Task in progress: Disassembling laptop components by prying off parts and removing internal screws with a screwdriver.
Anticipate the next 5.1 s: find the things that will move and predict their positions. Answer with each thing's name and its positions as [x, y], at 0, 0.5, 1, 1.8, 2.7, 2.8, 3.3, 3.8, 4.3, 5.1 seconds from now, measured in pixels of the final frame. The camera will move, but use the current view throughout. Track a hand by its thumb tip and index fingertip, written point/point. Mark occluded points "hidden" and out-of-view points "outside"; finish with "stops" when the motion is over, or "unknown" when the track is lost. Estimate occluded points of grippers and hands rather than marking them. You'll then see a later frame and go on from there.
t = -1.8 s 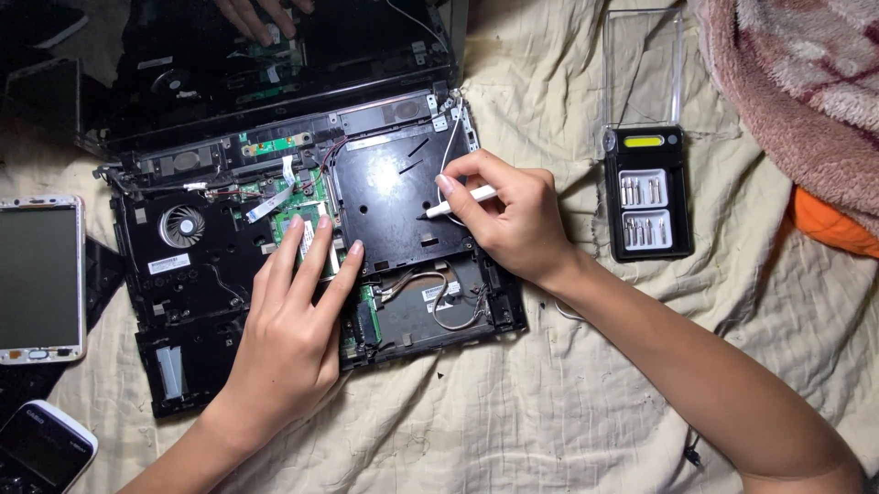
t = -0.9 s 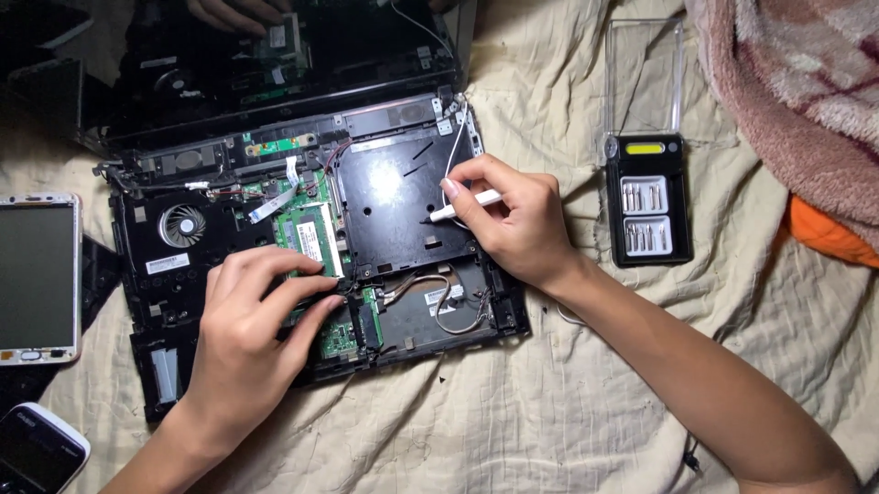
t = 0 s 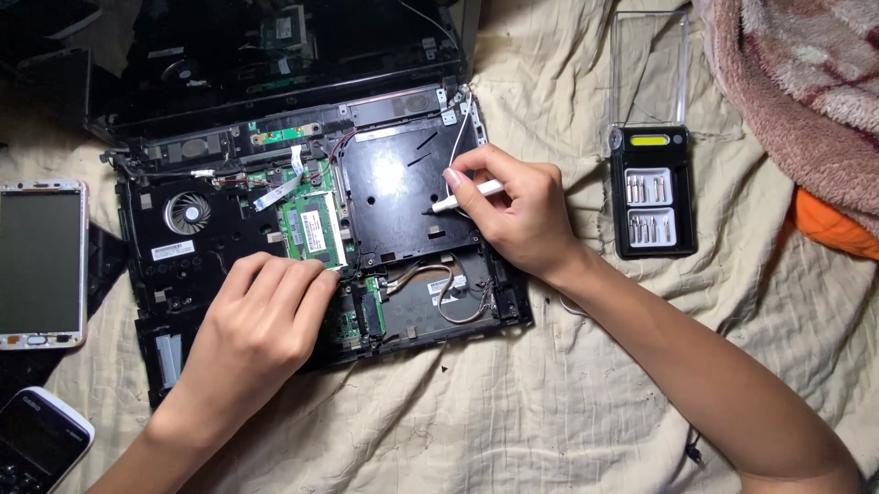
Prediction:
white precision screwdriver: [466, 196] [470, 194] [426, 291] [448, 295] stops
left hand: [318, 271]/[326, 272] [295, 272]/[277, 297] [272, 266]/[275, 263] [408, 377]/[402, 333] [410, 388]/[399, 338] [410, 385]/[397, 339] [410, 390]/[404, 337] [411, 395]/[411, 335] [411, 392]/[397, 330] [405, 397]/[399, 337]
right hand: [450, 176]/[454, 181] [443, 181]/[446, 165] [431, 303]/[419, 303] [454, 280]/[427, 272] [451, 286]/[427, 276] stops

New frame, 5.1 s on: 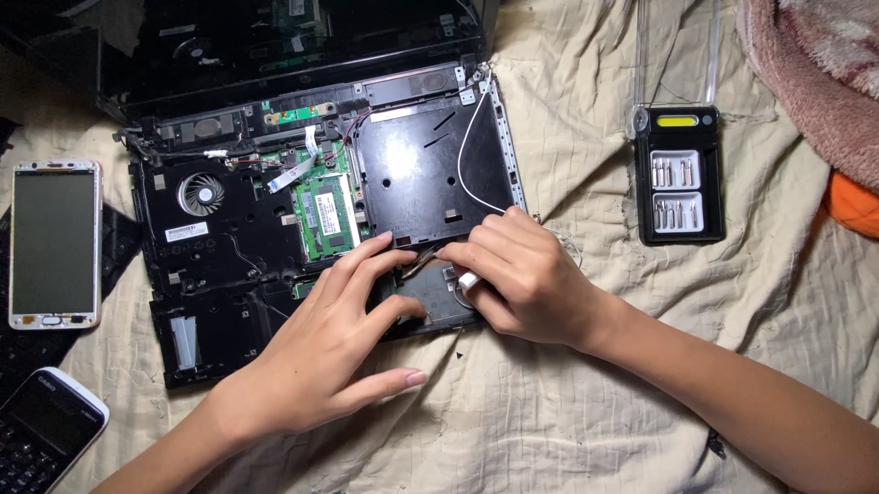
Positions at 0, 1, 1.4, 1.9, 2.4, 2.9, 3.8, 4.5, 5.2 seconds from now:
left hand: [426, 377]/[419, 318] [460, 345]/[418, 310] [456, 341]/[419, 312] [443, 327]/[417, 307] [441, 330]/[421, 307] [443, 331]/[430, 315] [453, 336]/[425, 316] [445, 336]/[430, 311] [450, 349]/[435, 306]

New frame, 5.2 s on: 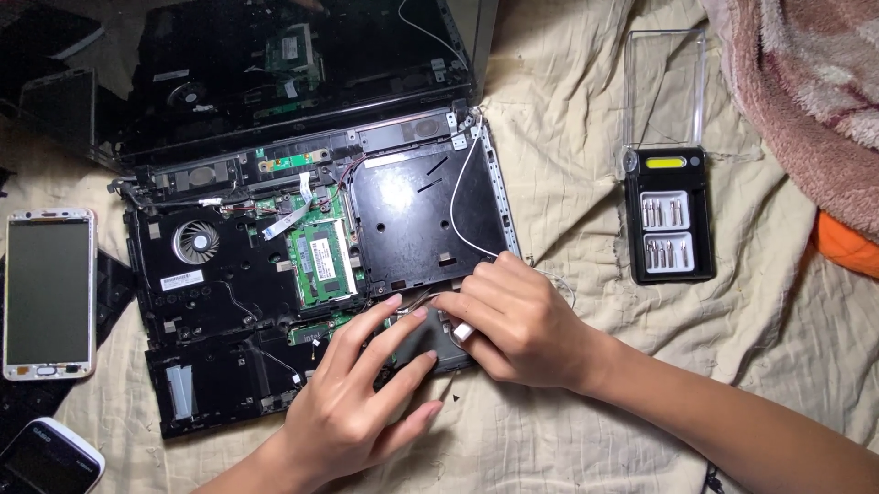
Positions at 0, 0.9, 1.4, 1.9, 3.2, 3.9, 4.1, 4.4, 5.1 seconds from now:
white precision screwdriver: [463, 332] [461, 330] [462, 331] [460, 333] hidden [441, 158] [389, 203] hidden hidden
left hand: [442, 403]/[427, 357] [438, 402]/[418, 365] [438, 403]/[423, 363] [434, 400]/[419, 363] [426, 390]/[421, 365] [329, 336]/[320, 255] [329, 336]/[319, 257] [322, 335]/[315, 258] [322, 331]/[316, 259]
right hand: [460, 312]/[439, 304] [461, 312]/[441, 306] [462, 313]/[439, 305] [462, 313]/[439, 305] [444, 108]/[470, 98] [418, 167]/[424, 137] [374, 207]/[377, 190] [354, 211]/[369, 218] [377, 234]/[358, 221]

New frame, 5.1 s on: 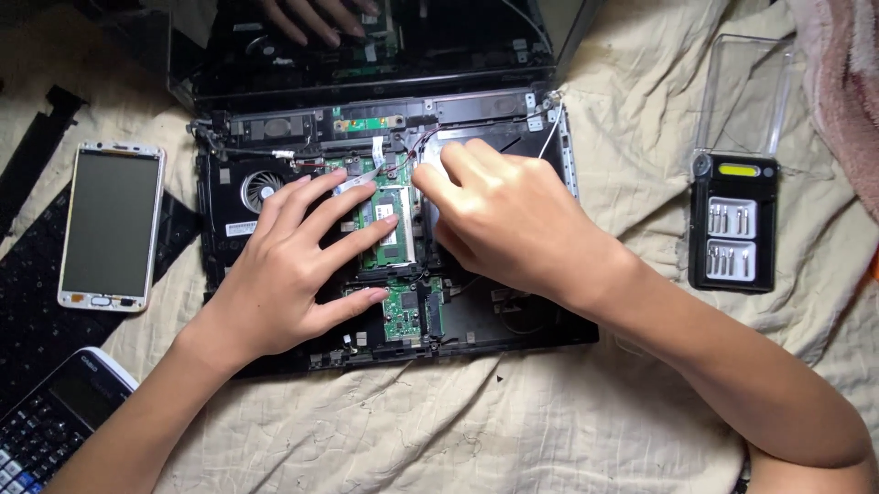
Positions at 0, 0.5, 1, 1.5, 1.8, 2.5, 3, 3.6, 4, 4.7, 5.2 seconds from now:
white precision screwdriver: hidden hidden hidden hidden hidden hidden hidden hidden hidden [481, 180] [513, 177]
right hand: [453, 204]/[440, 187] [415, 191]/[452, 190] [454, 195]/[402, 167] [447, 190]/[402, 149] [450, 194]/[407, 153] [446, 194]/[435, 181] [428, 200]/[423, 163] [441, 183]/[429, 172] [438, 186]/[411, 157] [464, 177]/[451, 163] [497, 163]/[494, 152]

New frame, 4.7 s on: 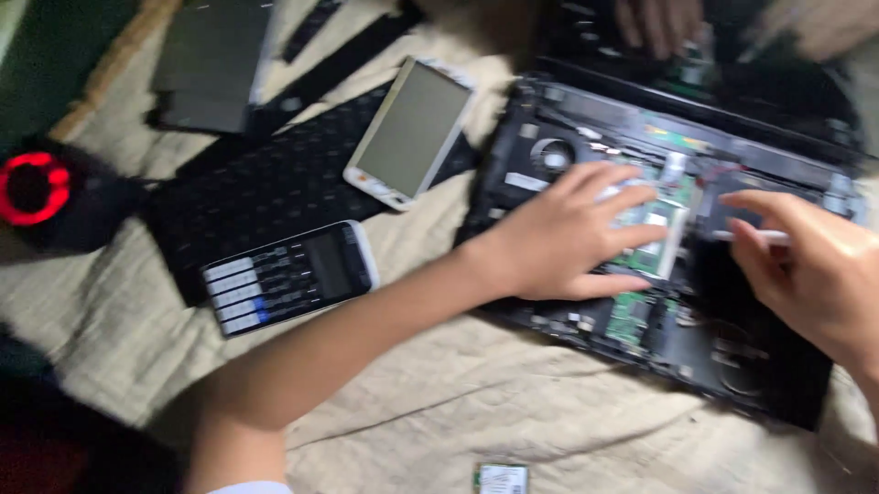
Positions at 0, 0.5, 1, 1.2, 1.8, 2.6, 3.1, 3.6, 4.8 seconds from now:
white precision screwdriver: [753, 236] [763, 245] [762, 249] [763, 249] [768, 252] [764, 256] [766, 257] [771, 254] hidden
left hand: [647, 285]/[661, 236] [645, 286]/[661, 230] [648, 285]/[671, 231] [648, 284]/[671, 232] [647, 280]/[710, 213] [643, 281]/[693, 211] [645, 278]/[693, 211] [649, 274]/[698, 205] [691, 223]/[687, 192]
right hand: [733, 226]/[725, 208] [751, 225]/[754, 215] [756, 224]/[762, 214] [755, 231]/[762, 210] [756, 227]/[760, 217] [760, 235]/[763, 225] [756, 232]/[758, 222] [761, 229]/[768, 220] [773, 218]/[776, 211]

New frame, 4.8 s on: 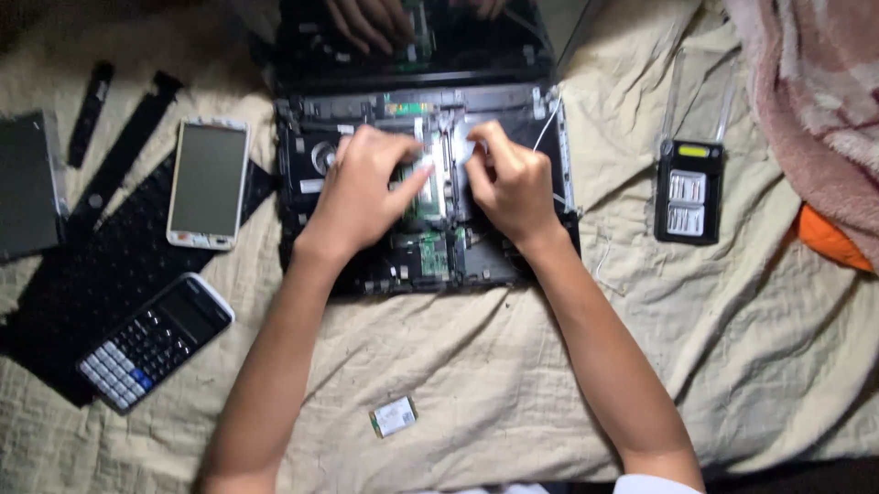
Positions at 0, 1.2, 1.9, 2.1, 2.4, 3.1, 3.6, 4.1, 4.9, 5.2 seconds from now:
white precision screwdriver: hidden [481, 151] [446, 139] [445, 135] [437, 128] [433, 135] [431, 139] [438, 146] hidden hidden
left hand: [429, 173]/[422, 151] [416, 175]/[414, 143] [416, 172]/[412, 148] [416, 172]/[412, 149] [417, 172]/[415, 155] [419, 174]/[416, 156] [415, 176]/[412, 156] stops
right hand: [477, 148]/[469, 144] [457, 141]/[459, 131] [438, 141]/[442, 137] [440, 139]/[444, 136] [432, 137]/[439, 132] [434, 152]/[424, 119] [424, 147]/[424, 131] [422, 144]/[436, 140] [418, 144]/[437, 137] [432, 152]/[415, 130]

